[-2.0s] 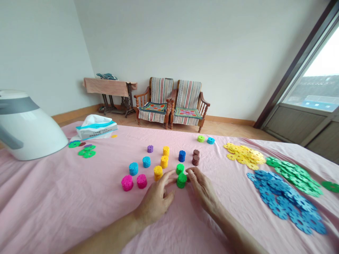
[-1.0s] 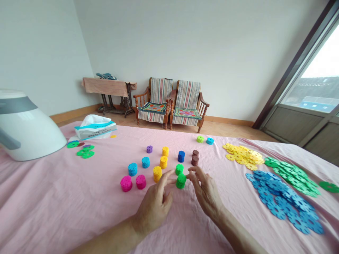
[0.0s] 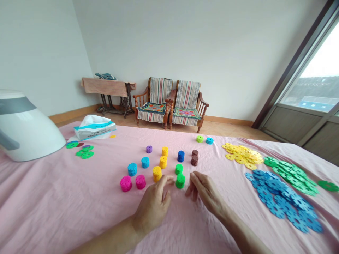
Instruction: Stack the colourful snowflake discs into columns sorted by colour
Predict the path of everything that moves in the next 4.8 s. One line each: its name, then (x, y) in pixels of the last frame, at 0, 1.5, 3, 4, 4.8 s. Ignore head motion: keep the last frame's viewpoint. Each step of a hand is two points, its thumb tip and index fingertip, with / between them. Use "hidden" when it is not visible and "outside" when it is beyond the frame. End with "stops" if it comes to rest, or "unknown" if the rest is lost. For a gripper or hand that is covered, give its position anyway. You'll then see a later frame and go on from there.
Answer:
left hand: (167, 193)/(177, 179) (169, 192)/(176, 169) (176, 229)/(178, 239) (191, 230)/(194, 237) unknown
right hand: (192, 174)/(191, 189) (190, 179)/(187, 190) (207, 163)/(205, 176) (207, 165)/(204, 173) (204, 177)/(204, 180)

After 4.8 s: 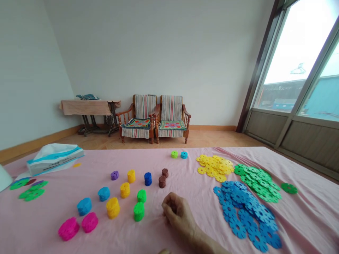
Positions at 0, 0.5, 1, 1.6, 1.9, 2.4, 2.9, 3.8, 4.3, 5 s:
blue snowflake disc: hidden hidden hidden hidden hidden hidden (200, 228) (190, 206) (196, 199) (174, 202)
handful of blue snowflake discs: hidden hidden hidden (211, 214) (183, 219) (185, 225) (186, 235) (188, 234) (195, 242) (191, 251)
right hand: (164, 206)/(164, 210) (165, 211)/(162, 215) (222, 189)/(219, 182) (208, 219)/(200, 200) (185, 232)/(175, 212) (191, 221)/(184, 211) (194, 226)/(190, 226) (190, 212)/(188, 198) (193, 203)/(193, 192) (173, 207)/(173, 197)

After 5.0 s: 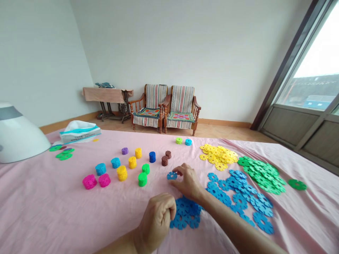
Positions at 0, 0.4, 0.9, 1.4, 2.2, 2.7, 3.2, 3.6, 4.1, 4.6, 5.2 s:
blue snowflake disc: (172, 176) (164, 177) (163, 178) (163, 178) hidden hidden hidden hidden hidden hidden hidden
blue snowflake disc: hidden hidden hidden (181, 196) (164, 176) (164, 176) (163, 177) (163, 177) (163, 177) (163, 177) hidden
blue snowflake disc: hidden hidden hidden hidden hidden hidden hidden (191, 205) (191, 205) (190, 205) (165, 174)
left hand: (169, 205)/(171, 222) (162, 204)/(167, 214) (157, 197)/(160, 199) (164, 204)/(167, 215) (147, 199)/(154, 199) stops
right hand: (172, 180)/(172, 173) (164, 181)/(165, 171) (187, 219)/(175, 198) (184, 205)/(178, 194) (165, 180)/(164, 173) (164, 182)/(164, 174) (185, 201)/(178, 194) (202, 214)/(187, 201) (205, 214)/(189, 200) (202, 213)/(190, 201) (166, 182)/(167, 173)

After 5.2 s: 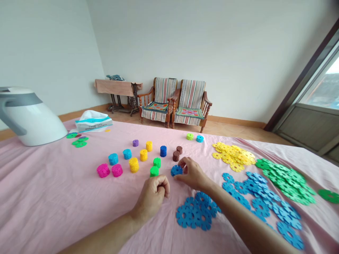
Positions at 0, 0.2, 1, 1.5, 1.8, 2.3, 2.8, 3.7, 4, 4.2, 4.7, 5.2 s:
blue snowflake disc: hidden hidden hidden (184, 216) (184, 214) (178, 169) (176, 170) (175, 171) (175, 171) (175, 171) hidden hidden
blue snowflake disc: hidden hidden hidden hidden hidden hidden hidden (192, 217) (192, 215) (186, 194) (177, 169) (176, 170)
right hand: (178, 177)/(179, 168) (176, 177)/(178, 168) (195, 213)/(185, 200) (191, 228)/(182, 211) (187, 229)/(185, 219) (180, 173)/(179, 167) (177, 174)/(176, 170) (202, 233)/(186, 214) (203, 229)/(188, 212) (194, 203)/(185, 191) (178, 173)/(178, 166) (177, 174)/(177, 167)

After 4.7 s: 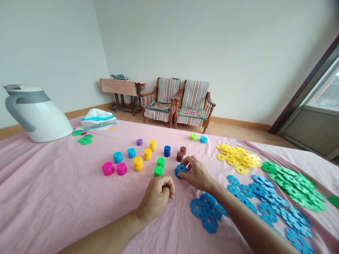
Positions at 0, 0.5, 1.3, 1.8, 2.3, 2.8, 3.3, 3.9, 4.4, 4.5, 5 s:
blue snowflake disc: (197, 207) (197, 207) (197, 207) (197, 207) (195, 205) (189, 197) (184, 192) (184, 169) (180, 170) stops
left hand: (165, 194)/(172, 197) (165, 194)/(171, 197) (165, 195)/(172, 197) (165, 194)/(172, 197) (166, 194)/(172, 197) (167, 193)/(175, 196) (184, 186)/(179, 198) (173, 184)/(175, 185) (170, 186)/(174, 187) stops
right hand: (182, 173)/(182, 166) (181, 174)/(182, 168) (180, 177)/(179, 168) (204, 215)/(196, 199) (197, 213)/(196, 210) (193, 202)/(187, 196) (189, 201)/(185, 185) (186, 174)/(186, 166) (182, 175)/(182, 166) (182, 175)/(181, 167) (187, 173)/(186, 167)

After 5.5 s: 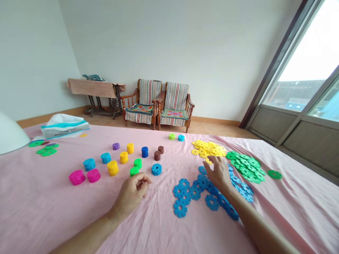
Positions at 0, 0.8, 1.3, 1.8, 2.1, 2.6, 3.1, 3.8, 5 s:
pile of blue snowflake discs: (225, 190) (221, 191) (222, 191) (216, 187) (202, 183) (194, 187) (192, 190) stops
left hand: (147, 185)/(150, 185) (157, 187)/(161, 189) (236, 232)/(237, 206) (228, 209)/(230, 198) (202, 198)/(206, 188) (183, 202)/(192, 192) (183, 201)/(192, 192) (157, 193)/(152, 202) (156, 190)/(150, 198)
right hand: (205, 162)/(207, 159) (210, 168)/(215, 163) (239, 188)/(231, 174) (241, 200)/(228, 184) (214, 197)/(205, 180) (224, 169)/(222, 163) (223, 175)/(218, 172) (190, 173)/(186, 163) (189, 171)/(191, 167)

